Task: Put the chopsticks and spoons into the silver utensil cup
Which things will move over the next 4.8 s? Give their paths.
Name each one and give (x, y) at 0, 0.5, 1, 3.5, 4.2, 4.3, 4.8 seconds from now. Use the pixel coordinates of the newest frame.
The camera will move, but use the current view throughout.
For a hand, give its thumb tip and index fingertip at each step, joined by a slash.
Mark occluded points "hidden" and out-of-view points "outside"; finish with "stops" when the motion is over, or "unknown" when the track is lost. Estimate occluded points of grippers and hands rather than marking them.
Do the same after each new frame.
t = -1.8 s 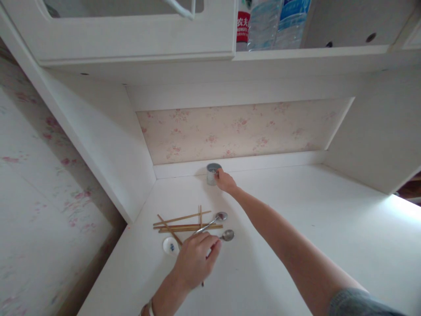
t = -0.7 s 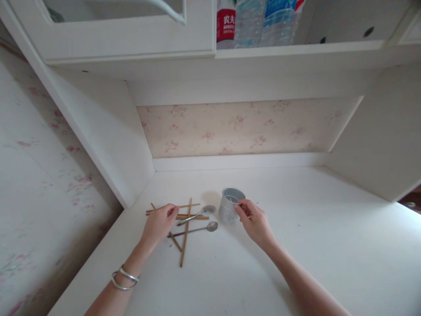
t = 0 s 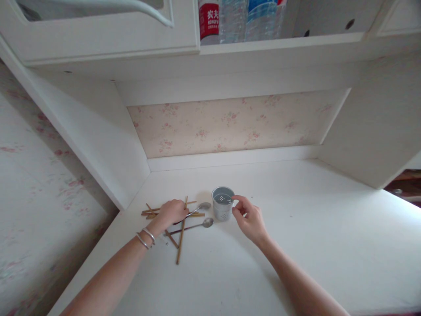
wooden chopstick: (182, 231) (189, 198) (210, 165) (221, 179) stops
wooden chopstick: (168, 233) (168, 233) (168, 233) (171, 199) (245, 165) (241, 166) (223, 177)
left hand: (187, 209)/(182, 215) (192, 184)/(189, 192) (205, 152)/(208, 157) unknown
right hand: (236, 209)/(232, 200) (233, 210)/(230, 199) (229, 209)/(237, 190) (168, 195)/(171, 198) (243, 166)/(239, 167) (240, 167)/(236, 168) (224, 183)/(222, 184)

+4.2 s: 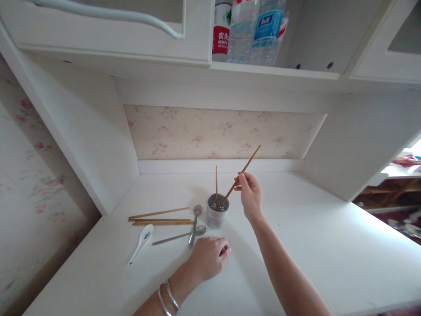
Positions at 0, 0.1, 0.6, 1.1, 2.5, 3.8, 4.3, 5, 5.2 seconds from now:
wooden chopstick: (241, 174) (237, 175) (219, 184) (218, 185) (219, 185) (219, 185) (219, 185) (219, 185) hidden
wooden chopstick: (159, 212) (159, 212) (159, 212) (159, 212) (170, 195) (215, 184) (215, 185) (216, 185) hidden
left hand: (229, 250)/(227, 253) (230, 250)/(228, 253) (229, 249)/(227, 254) (229, 249)/(226, 254) (169, 196)/(168, 199) (218, 188)/(216, 189) (217, 190)/(215, 191) (218, 191)/(213, 188) (219, 200)/(209, 190)
right hand: (240, 175)/(236, 176) (237, 176)/(233, 177) (220, 190)/(217, 191) (219, 192)/(216, 193) (216, 225)/(220, 199) stops

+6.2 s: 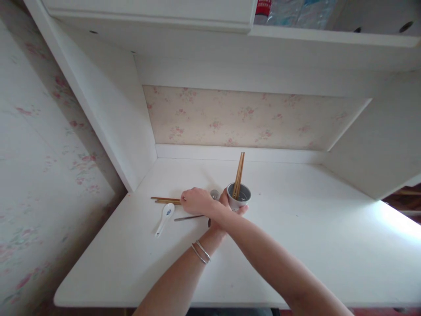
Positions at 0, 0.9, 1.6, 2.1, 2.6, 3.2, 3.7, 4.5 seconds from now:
wooden chopstick: (179, 201) (193, 182) (252, 171) (247, 177) hidden hidden hidden hidden
wooden chopstick: (175, 199) (175, 199) (175, 199) (175, 199) (175, 199) (194, 194) (212, 149) (250, 175)
right hand: (184, 200)/(186, 201) (195, 171)/(191, 171) (250, 176)/(249, 172) (247, 186)/(246, 181) (245, 199)/(246, 183) stops

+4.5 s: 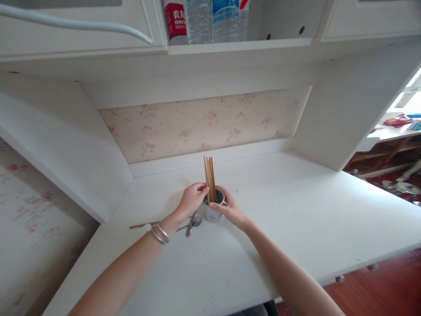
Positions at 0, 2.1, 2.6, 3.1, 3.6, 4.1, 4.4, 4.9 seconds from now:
silver utensil cup: (214, 205) (209, 205) (204, 208) (209, 206) (208, 206) (210, 208) stops
wooden chopstick: (151, 224) (155, 214) (159, 187) (217, 176) (213, 182) hidden hidden hidden
short metal spoon: (191, 224) (191, 224) (191, 224) (191, 224) (191, 224) (191, 224) (191, 224) (191, 212)
left hand: (209, 188)/(211, 186) (217, 215)/(204, 196) (214, 214)/(208, 200) (217, 214)/(208, 196) (217, 214)/(207, 195) (210, 217)/(200, 195) (190, 211)/(190, 214) (197, 211)/(192, 215)
right hand: (212, 204)/(214, 187) (162, 215)/(161, 213) (165, 170)/(162, 168) (217, 174)/(219, 167) (213, 186)/(212, 183) (216, 193)/(211, 191) stops

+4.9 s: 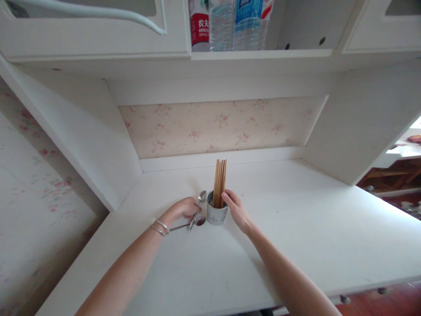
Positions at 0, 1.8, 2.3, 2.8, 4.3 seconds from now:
short metal spoon: (197, 210) (208, 192) stops
long thin metal spoon: (184, 226) (184, 226) (172, 227) (189, 186) (226, 194)
right hand: (224, 194)/(220, 192) (194, 209)/(193, 206) (179, 227)/(178, 222) (190, 182)/(185, 180) (217, 211)/(225, 190)

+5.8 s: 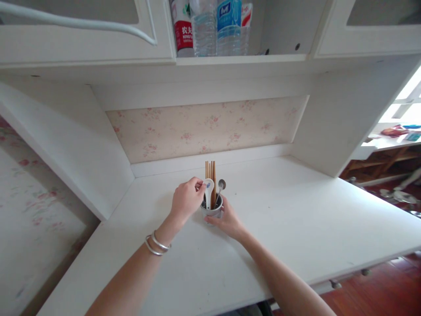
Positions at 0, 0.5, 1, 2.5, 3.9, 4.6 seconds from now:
silver utensil cup: (212, 209) (213, 208) (211, 208) (255, 181) (247, 181) (247, 181)
white ceramic spoon: (209, 191) (248, 173) stops
left hand: (205, 184)/(204, 186) (202, 199)/(200, 200) (190, 216)/(191, 220) (192, 220)/(194, 224) (188, 224)/(194, 222) (188, 225)/(194, 224)
right hand: (208, 219)/(214, 194) (208, 219)/(215, 194) (204, 216)/(216, 192) (250, 182)/(259, 171) (185, 220)/(183, 219) (185, 220)/(183, 221)

